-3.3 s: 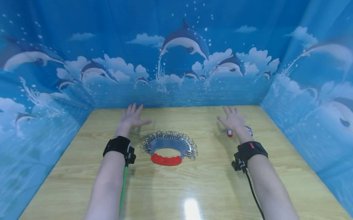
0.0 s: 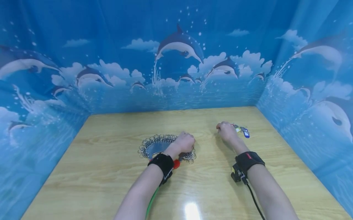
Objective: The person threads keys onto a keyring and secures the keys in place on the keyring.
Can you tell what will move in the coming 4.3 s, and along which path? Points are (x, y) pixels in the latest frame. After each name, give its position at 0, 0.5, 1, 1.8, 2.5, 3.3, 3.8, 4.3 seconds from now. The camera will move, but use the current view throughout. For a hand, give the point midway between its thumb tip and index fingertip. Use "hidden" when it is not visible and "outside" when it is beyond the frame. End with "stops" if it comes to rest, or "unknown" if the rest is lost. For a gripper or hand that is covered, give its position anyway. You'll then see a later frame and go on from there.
key with red tag: hidden hidden hidden (220, 131) (215, 129) (210, 130) (211, 129) (203, 131)
left hand: (190, 147) (191, 147) (188, 144) (187, 144) (187, 144) (183, 142) stops
right hand: (218, 129) (219, 129) (223, 131) (222, 126) (216, 122) (211, 124) (212, 124) (204, 126)

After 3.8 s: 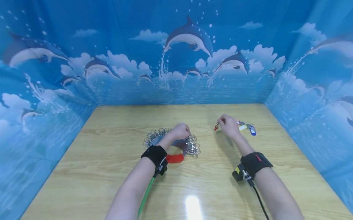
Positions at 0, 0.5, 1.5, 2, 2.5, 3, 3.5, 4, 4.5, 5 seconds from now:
key with red tag: (217, 126) (209, 128) (202, 132) (199, 134) (197, 136) (194, 137) stops
right hand: (218, 120) (210, 122) (203, 126) (200, 130) (196, 133) (194, 135) stops

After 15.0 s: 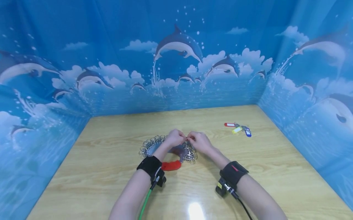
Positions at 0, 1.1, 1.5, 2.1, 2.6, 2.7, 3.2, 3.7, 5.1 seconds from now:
right hand: (187, 140) (189, 139) (191, 143) (189, 141) (190, 140) (189, 140) (190, 140) (194, 144) (190, 138)

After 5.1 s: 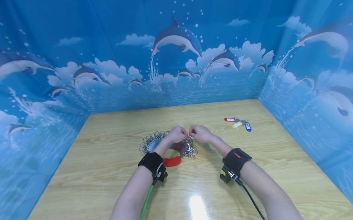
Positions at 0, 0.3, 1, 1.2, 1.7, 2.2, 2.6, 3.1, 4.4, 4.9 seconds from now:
key with red tag: (191, 135) (193, 135) (197, 137) (198, 138) (199, 139) (200, 139) stops
key with yellow tag: (238, 124) (238, 124) (238, 124) (238, 124) (238, 124) (238, 124) (238, 124) hidden (237, 130) (239, 134)
left hand: (186, 138) (186, 137) (182, 133) (180, 133) (180, 137) (181, 135) (177, 135) (177, 136) (176, 137) (174, 137)
right hand: (190, 135) (194, 136) (198, 139) (197, 140) (198, 141) (199, 141) (199, 139) (222, 125) (239, 125) (237, 129)

